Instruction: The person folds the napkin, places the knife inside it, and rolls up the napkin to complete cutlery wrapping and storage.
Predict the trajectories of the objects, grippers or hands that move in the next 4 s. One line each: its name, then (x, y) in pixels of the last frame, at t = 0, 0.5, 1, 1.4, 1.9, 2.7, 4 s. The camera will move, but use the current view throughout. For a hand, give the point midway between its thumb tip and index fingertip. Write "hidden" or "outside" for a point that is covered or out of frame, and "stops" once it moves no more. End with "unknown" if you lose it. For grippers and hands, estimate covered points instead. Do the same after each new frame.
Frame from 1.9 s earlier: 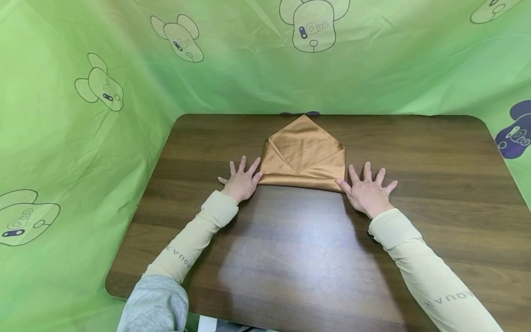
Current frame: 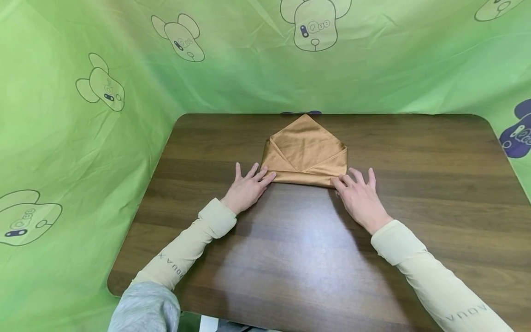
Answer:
copper satin napkin: (304, 158) (306, 163) (308, 169) stops
left hand: (275, 181) (272, 182) (270, 189) (269, 188) (267, 184) stops
right hand: (344, 189) (347, 192) (351, 196) (351, 190) (352, 184) (354, 180) (364, 182)

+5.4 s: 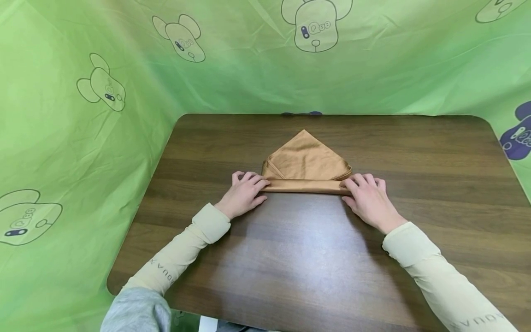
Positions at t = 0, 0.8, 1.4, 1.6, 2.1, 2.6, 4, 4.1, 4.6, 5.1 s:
left hand: (274, 191) (272, 187) (270, 189) (270, 186) (270, 176) (271, 172) (271, 176) (271, 178) (277, 184) (275, 186)
right hand: (349, 193) (351, 191) (351, 193) (348, 190) (351, 185) (352, 180) (356, 179) (355, 180) (353, 191) (354, 195)

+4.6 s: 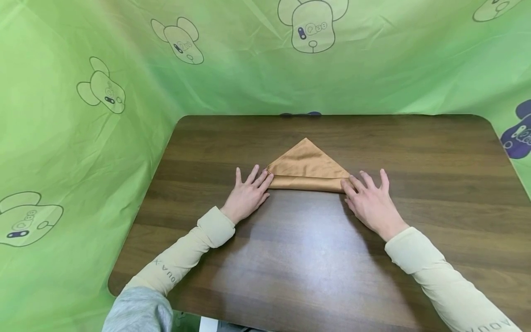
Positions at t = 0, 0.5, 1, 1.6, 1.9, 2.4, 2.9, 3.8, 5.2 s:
left hand: (276, 185) (274, 187) (270, 187) (268, 183) (268, 180) (271, 173) (271, 169) (280, 187) (277, 175)
right hand: (352, 191) (353, 195) (357, 198) (355, 192) (353, 187) (353, 179) (354, 176) (348, 192) (346, 182)

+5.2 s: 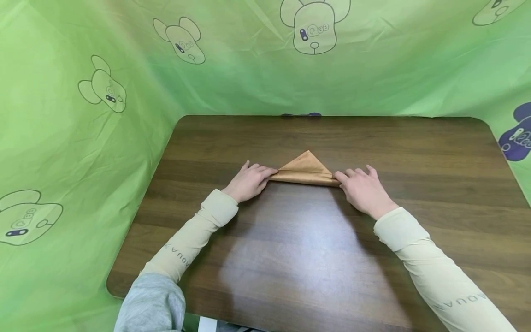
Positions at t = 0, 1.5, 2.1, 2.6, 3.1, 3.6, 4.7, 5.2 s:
copper satin napkin: (304, 172) (304, 180) stops
left hand: (278, 175) (273, 171) (276, 172) (284, 186) (282, 180) (280, 175) (281, 180) (285, 191)
right hand: (346, 183) (356, 176) (357, 177) (342, 189) (342, 184) (344, 183) (348, 185) (340, 192)

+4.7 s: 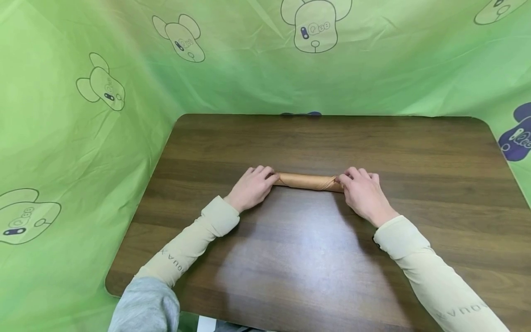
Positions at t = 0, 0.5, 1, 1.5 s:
left hand: (280, 180) (285, 191) stops

